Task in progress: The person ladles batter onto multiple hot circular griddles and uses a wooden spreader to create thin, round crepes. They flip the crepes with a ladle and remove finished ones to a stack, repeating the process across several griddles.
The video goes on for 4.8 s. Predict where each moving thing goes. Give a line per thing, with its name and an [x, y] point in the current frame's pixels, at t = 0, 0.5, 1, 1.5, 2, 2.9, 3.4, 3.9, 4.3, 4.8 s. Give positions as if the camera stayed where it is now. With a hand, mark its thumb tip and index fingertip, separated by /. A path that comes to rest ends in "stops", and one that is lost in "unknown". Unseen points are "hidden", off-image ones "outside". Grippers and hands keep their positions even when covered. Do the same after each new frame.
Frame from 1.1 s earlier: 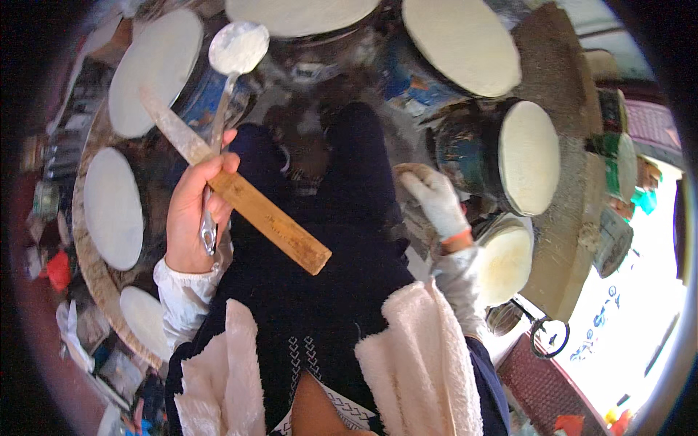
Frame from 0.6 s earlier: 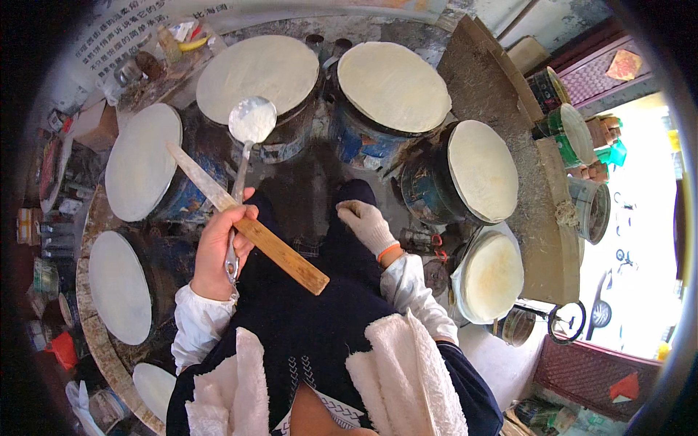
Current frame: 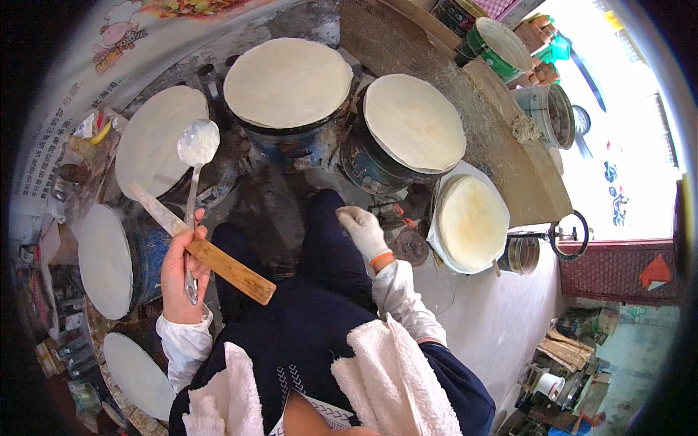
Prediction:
metal ladle: [194, 183] [219, 154] [228, 146] [248, 149] [252, 153] [180, 395] outside [358, 429] [350, 419] [350, 418]
flat wooden spreader: [199, 246] [218, 218] [226, 211] [241, 213] [244, 221] [193, 398] outside outside outside outside
thin round crepe: [414, 123] [414, 121] [456, 97] [492, 207] [473, 220] hidden hidden hidden hidden hidden
left hand: [185, 231]/[199, 214] [206, 199]/[218, 184] [212, 190]/[222, 178] [233, 187]/[242, 175] [232, 196]/[243, 183] [201, 378]/[199, 373] [315, 435]/[311, 429] [368, 420]/[371, 416] [365, 414]/[369, 407] [354, 414]/[351, 413]
right hand: [343, 215]/[341, 211] [427, 170]/[429, 157] [484, 117]/[484, 120] [481, 248]/[485, 250] [470, 260]/[465, 260] [228, 373]/[193, 372] [238, 428]/[230, 429] [279, 434]/[277, 435] outside outside

